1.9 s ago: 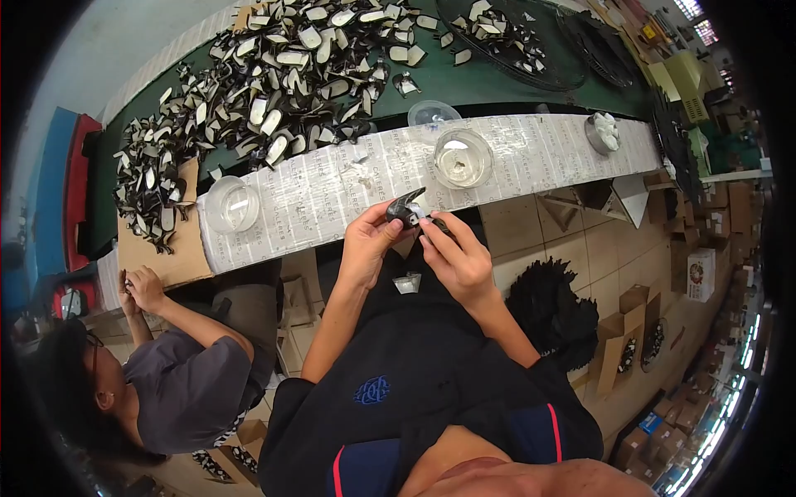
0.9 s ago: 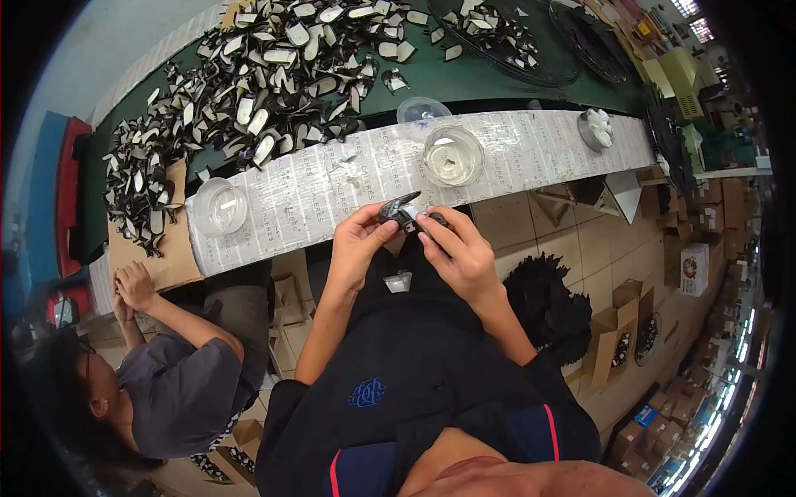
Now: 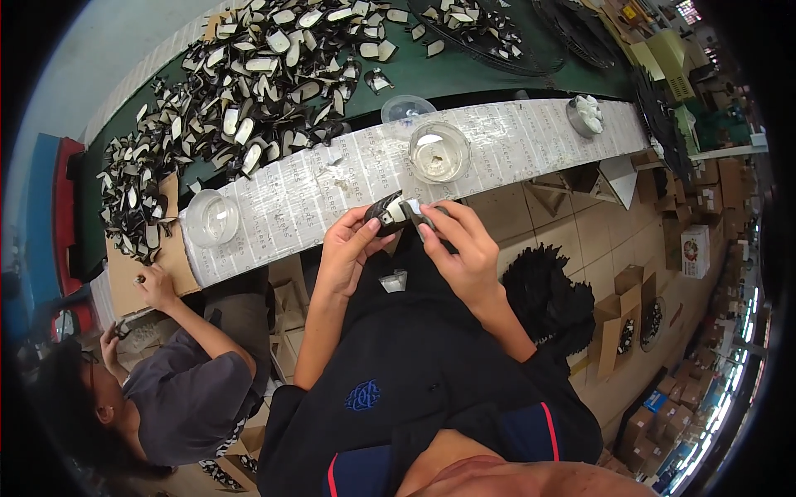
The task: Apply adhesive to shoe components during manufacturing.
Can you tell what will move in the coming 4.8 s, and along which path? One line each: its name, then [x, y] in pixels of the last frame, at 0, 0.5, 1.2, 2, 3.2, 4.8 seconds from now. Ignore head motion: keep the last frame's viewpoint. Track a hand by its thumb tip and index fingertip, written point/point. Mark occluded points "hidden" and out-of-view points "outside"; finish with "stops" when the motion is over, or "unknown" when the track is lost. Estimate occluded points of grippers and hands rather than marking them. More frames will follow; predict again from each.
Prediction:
metal clip tool with white pad: [418, 214] [410, 219] [436, 212] [471, 140] [471, 140] [514, 178]
black and cream shoe heel: [389, 212] [387, 211] [398, 214] [380, 137] hidden hidden
black and cream shoe heel: hidden hidden hidden hidden [348, 35] [377, 210]
left hand: [374, 220]/[381, 209] [374, 217]/[380, 208] [373, 220]/[381, 212] [364, 139]/[368, 139] [340, 38]/[344, 33] [358, 217]/[369, 207]
right hand: [429, 227]/[429, 208] [419, 233]/[418, 215] [444, 229]/[449, 209] [484, 143]/[483, 137] [479, 143]/[481, 137] [521, 193]/[528, 179]

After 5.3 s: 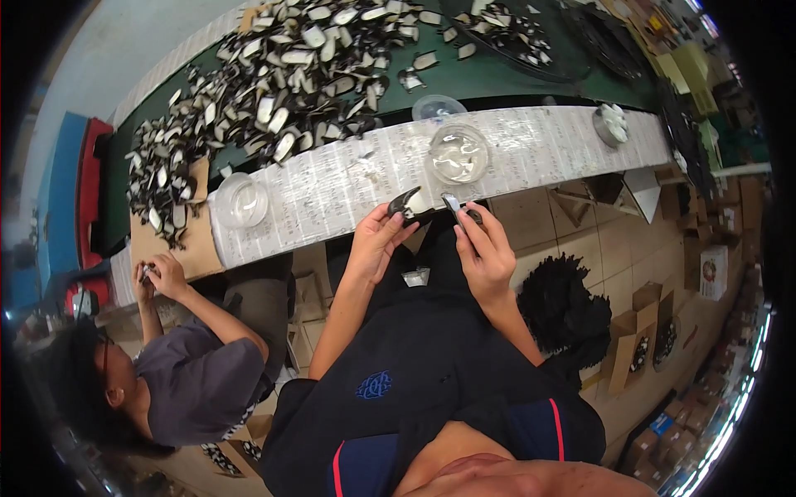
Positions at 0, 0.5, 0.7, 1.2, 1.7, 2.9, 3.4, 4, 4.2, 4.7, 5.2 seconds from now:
metal clip tool with white pad: [456, 209] [421, 219] [421, 221] [426, 222] [443, 214] [454, 203] [432, 213] [455, 199] [442, 205] [439, 203] [493, 188]
right hand: [461, 228]/[465, 212] [427, 238]/[426, 222] [425, 239]/[423, 224] [431, 240]/[432, 223] [454, 229]/[456, 211] [464, 216]/[468, 197] [439, 228]/[439, 209] [459, 216]/[465, 198] [452, 222]/[455, 203] [445, 222]/[449, 202] [505, 200]/[509, 185]

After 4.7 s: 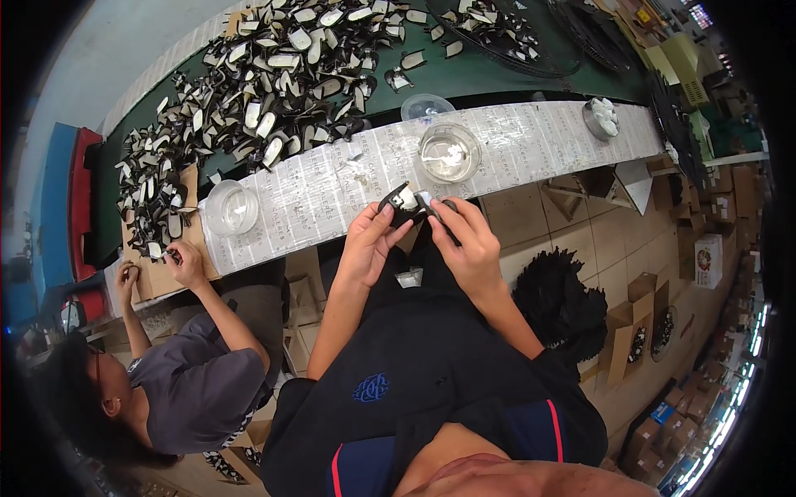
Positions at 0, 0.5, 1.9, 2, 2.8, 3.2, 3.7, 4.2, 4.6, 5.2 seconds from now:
metal clip tool with white pad: [428, 204] [483, 186] [510, 220] [514, 225] [555, 256] [455, 282] [487, 319] [509, 152] [489, 136] [485, 131]
black and cream shoe heel: [400, 205] [402, 212] [386, 348] [386, 324] [448, 237] [427, 251] [394, 279] [378, 259] [415, 117] hidden
left hand: [386, 207]/[395, 204] [380, 211]/[393, 212] [375, 342]/[394, 337] [392, 315]/[396, 317] [428, 239]/[438, 221] [407, 262]/[416, 240] [385, 276]/[394, 255] [376, 255]/[380, 240] [401, 124]/[406, 114] [392, 41]/[386, 46]
right hand: [435, 223]/[438, 202] [495, 198]/[499, 182] [523, 226]/[515, 216] [526, 229]/[518, 221] [562, 287]/[574, 263] [474, 302]/[472, 302] [505, 347]/[518, 328] [526, 155]/[523, 145] [503, 141]/[501, 133] [501, 137]/[496, 130]

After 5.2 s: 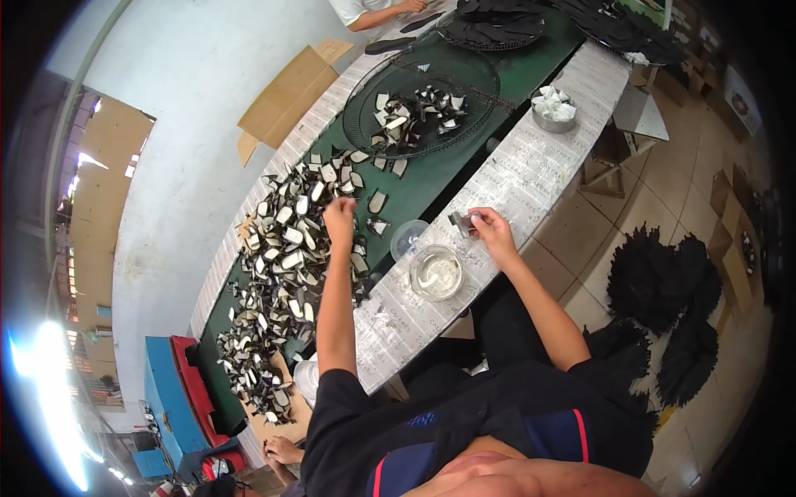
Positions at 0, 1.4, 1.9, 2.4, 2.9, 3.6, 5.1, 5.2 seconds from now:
metal clip tool with white pad: [461, 222] [466, 226] [420, 349] [428, 354] stops
black and cream shoe heel: [377, 226] [384, 337] [418, 342] [425, 346] [421, 348] stops
left hand: [352, 196]/[352, 201] [391, 345]/[383, 334] [418, 352]/[420, 337] [428, 356]/[425, 340] [423, 358]/[422, 340] stops
right hand: [476, 218]/[471, 213] [477, 224]/[475, 215] [435, 357]/[426, 349] [442, 365]/[430, 361] [440, 368]/[430, 363] [444, 360]/[434, 354] stops

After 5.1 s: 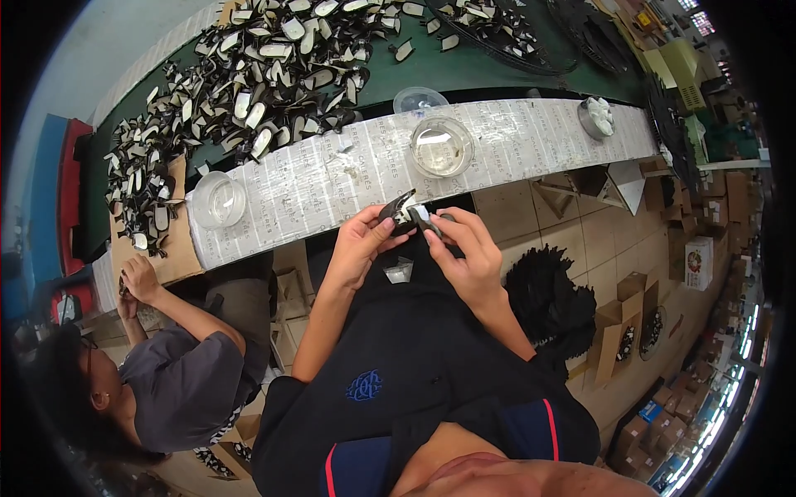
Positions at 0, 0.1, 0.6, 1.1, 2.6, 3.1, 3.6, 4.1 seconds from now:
metal clip tool with white pad: [424, 219] [420, 219] [439, 209] [423, 215] [500, 190] [498, 192] [494, 193] [482, 189]
black and cream shoe heel: [399, 211] [399, 212] [400, 210] [400, 211] [380, 119] [498, 42] stops
black and cream shoe heel: [403, 51] [403, 51] [403, 51] [403, 51] [403, 51] [397, 50] [350, 124] [357, 181]
left hand: [389, 219]/[398, 211] [390, 219]/[398, 210] [386, 215]/[397, 209] [387, 213]/[397, 211] [370, 115]/[382, 116] [390, 54]/[378, 49] [349, 133]/[343, 129] [330, 189]/[325, 186]
right hand: [434, 233]/[439, 217] [431, 234]/[434, 219] [444, 224]/[451, 210] [434, 231]/[439, 215] [508, 195]/[514, 187] [508, 200]/[510, 193] [502, 201]/[506, 194] [495, 193]/[498, 185]

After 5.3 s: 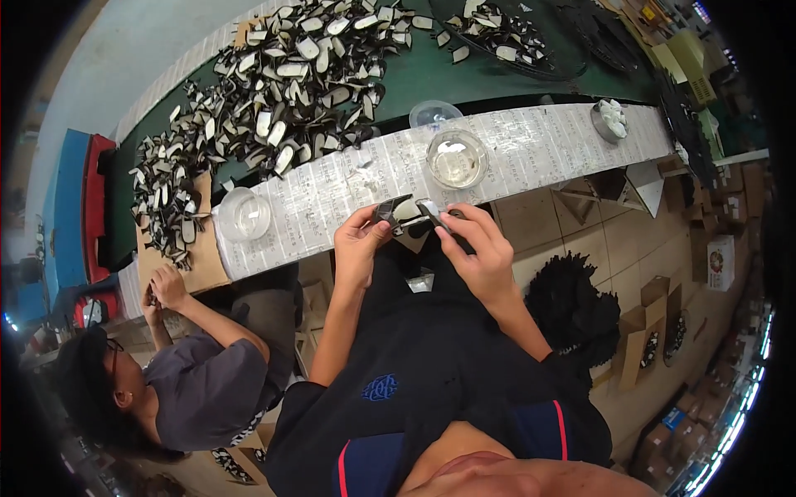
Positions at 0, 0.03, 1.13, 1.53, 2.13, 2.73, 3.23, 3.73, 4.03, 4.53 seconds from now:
metal clip tool with white pad: [432, 212] [429, 215] [428, 232] [439, 220] [437, 218] [453, 211] [431, 222] [441, 216] [451, 209] [443, 214]
black and cream shoe heel: [398, 212] [397, 215] [408, 219] [414, 219] stops
left hand: [386, 222]/[382, 207] [386, 223]/[384, 209] [400, 227]/[400, 219] [405, 229]/[404, 221] [411, 231]/[406, 221] [396, 226]/[402, 223] [400, 223]/[403, 221] [397, 220]/[403, 219] stops
right hand: [445, 231]/[451, 215] [442, 234]/[448, 219] [440, 249]/[443, 234] [451, 238]/[454, 222] [443, 234]/[445, 218] [464, 223]/[469, 207] [441, 237]/[443, 220] [448, 233]/[454, 216] [457, 227]/[463, 210] [450, 232]/[456, 214]

